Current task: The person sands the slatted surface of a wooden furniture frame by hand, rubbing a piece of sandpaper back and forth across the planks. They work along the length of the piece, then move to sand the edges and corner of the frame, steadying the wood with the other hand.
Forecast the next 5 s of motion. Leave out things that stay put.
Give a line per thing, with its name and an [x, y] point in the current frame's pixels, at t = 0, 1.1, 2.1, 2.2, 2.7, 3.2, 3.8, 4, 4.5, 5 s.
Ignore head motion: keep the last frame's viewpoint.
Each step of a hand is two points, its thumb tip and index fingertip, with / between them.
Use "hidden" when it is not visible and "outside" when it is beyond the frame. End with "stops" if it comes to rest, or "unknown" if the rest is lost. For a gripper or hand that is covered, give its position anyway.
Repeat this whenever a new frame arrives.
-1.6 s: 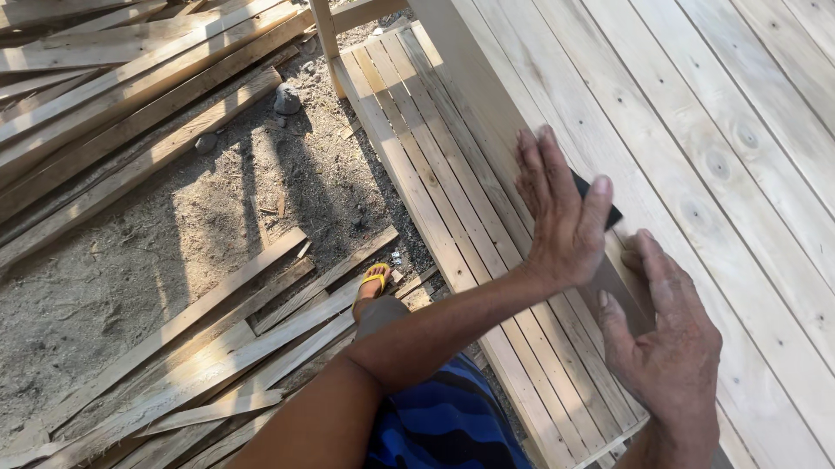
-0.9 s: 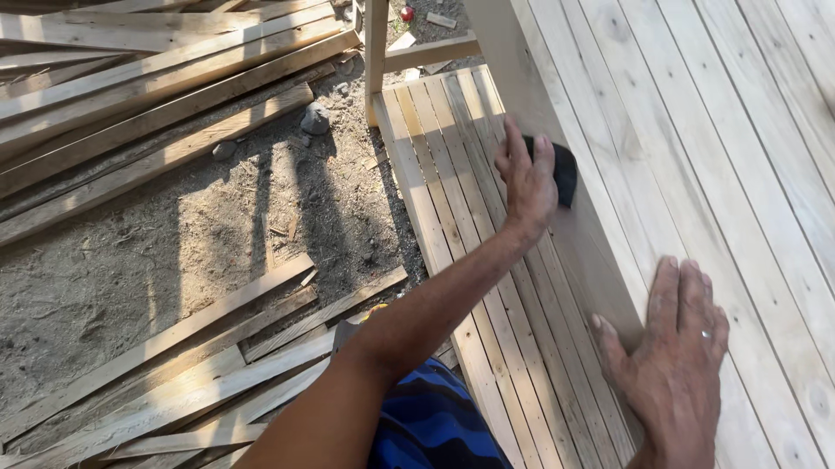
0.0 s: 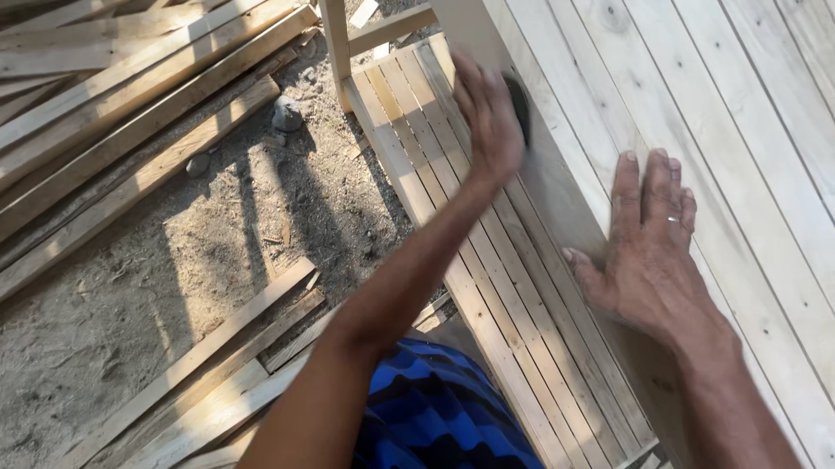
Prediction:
black sandpaper piece: [517, 111] [551, 150] [474, 18] [514, 88] [475, 31] [459, 13] outside outside outside [502, 27]
left hand: [499, 88]/[459, 62] [525, 108]/[480, 73] outside [481, 29]/[441, 8] outside outside outside outside outside [509, 27]/outside
right hand: [566, 250]/[631, 154] [590, 227]/[616, 132] [523, 78]/[523, 4] [508, 42]/outside outside outside outside outside outside [490, 40]/[506, 17]

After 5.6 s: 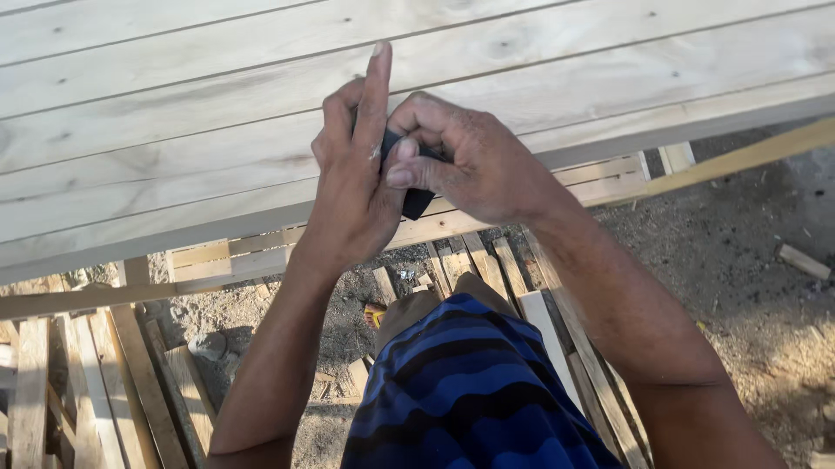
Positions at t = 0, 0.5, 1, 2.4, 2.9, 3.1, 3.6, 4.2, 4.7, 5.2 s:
black sandpaper piece: [407, 176] [673, 92] [527, 145] [806, 93] outside [751, 111] [595, 134] [760, 107] [820, 116] outside
left hand: [411, 148]/[380, 62] [474, 75]/[476, 9] [474, 101]/[476, 76] [810, 67]/[767, 26] [795, 81]/[789, 24] [826, 4]/outside outside [821, 12]/outside [818, 20]/outside outside
right hand: [389, 175]/[390, 150] [685, 109]/[704, 81] [555, 110]/[560, 134] outside/[831, 62] outside [813, 60]/[815, 70] [635, 115]/[644, 108] [819, 80]/outside outside outside

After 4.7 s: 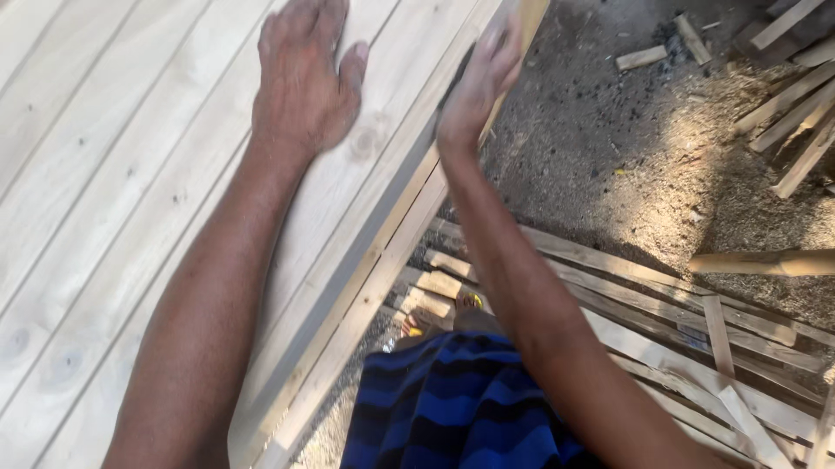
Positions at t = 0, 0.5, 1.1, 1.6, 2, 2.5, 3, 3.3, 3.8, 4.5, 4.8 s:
black sandpaper piece: [455, 81] [503, 43] [520, 2] [520, 1] outside outside [501, 13] outside [500, 46] outside outside
left hand: [356, 57]/[336, 6] [474, 35]/outside outside outside outside outside outside outside outside outside outside
right hand: [484, 56]/[507, 32] [526, 26]/[484, 28] outside/[501, 11] outside/[497, 9] outside outside outside outside outside outside outside

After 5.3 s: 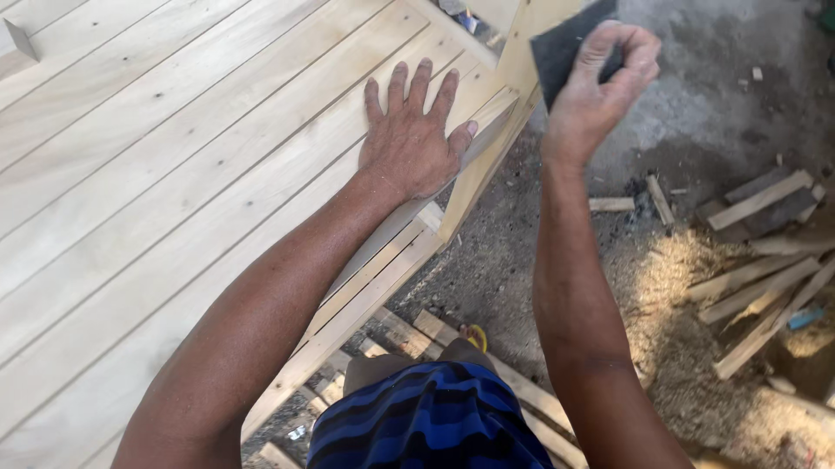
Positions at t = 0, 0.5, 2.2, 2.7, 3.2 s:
black sandpaper piece: [571, 52] outside outside outside outside
left hand: [470, 127]/[450, 77] [491, 111]/[449, 63] [503, 111]/[461, 66] [512, 103]/[468, 55] [537, 65]/outside
right hand: [604, 42]/[598, 51] outside outside outside outside

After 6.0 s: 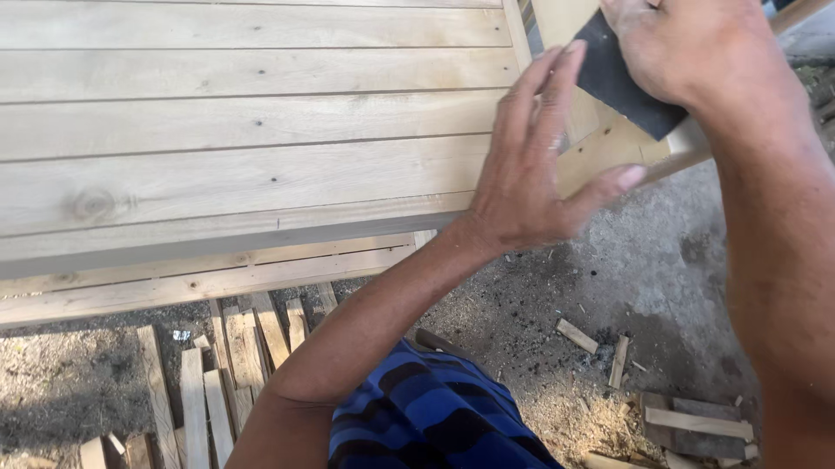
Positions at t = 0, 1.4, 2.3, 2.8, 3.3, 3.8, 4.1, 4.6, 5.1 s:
black sandpaper piece: hidden outside outside [613, 50] [618, 60] [626, 25] [581, 59] [551, 30] [539, 45]
left hand: [637, 182]/[571, 58] [648, 12]/outside outside [655, 41]/outside [666, 45]/outside [679, 33]/outside [624, 45]/[546, 5] [579, 55]/[515, 30] [568, 73]/[512, 50]

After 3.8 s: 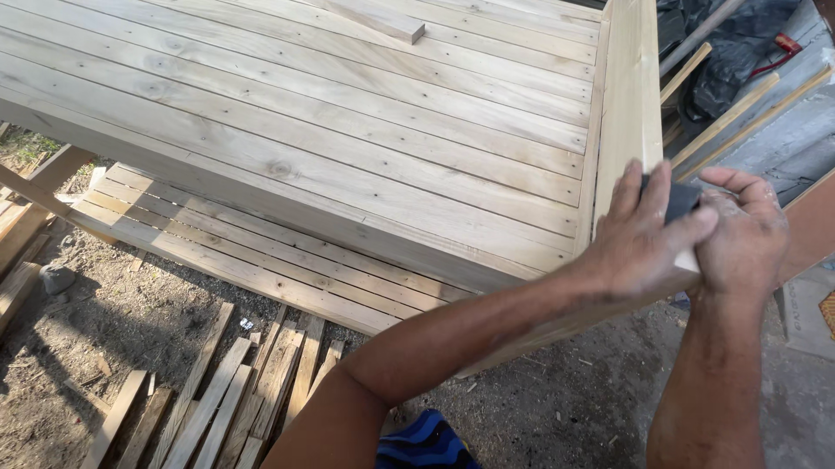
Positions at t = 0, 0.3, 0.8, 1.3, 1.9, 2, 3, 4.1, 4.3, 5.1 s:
black sandpaper piece: [676, 199] [633, 212] [616, 187] [604, 194] [608, 199] [611, 192] [661, 196] [664, 174] [662, 218] [676, 238]
left hand: [709, 212]/[650, 162] [659, 206]/[619, 171] [626, 205]/[594, 183] [614, 215]/[588, 196] [624, 208]/[589, 186] [625, 213]/[591, 189] [718, 189]/[660, 160] [719, 190]/[669, 154] [712, 236]/[663, 177] [666, 202]/[668, 169]
right hand: [707, 188]/[710, 174] [706, 186]/[705, 173] [697, 182]/[698, 168] [697, 183]/[695, 169] [695, 183]/[692, 169] [698, 183]/[695, 168] [688, 194]/[682, 179] [696, 186]/[691, 181] [708, 186]/[687, 183] [697, 202]/[689, 194]

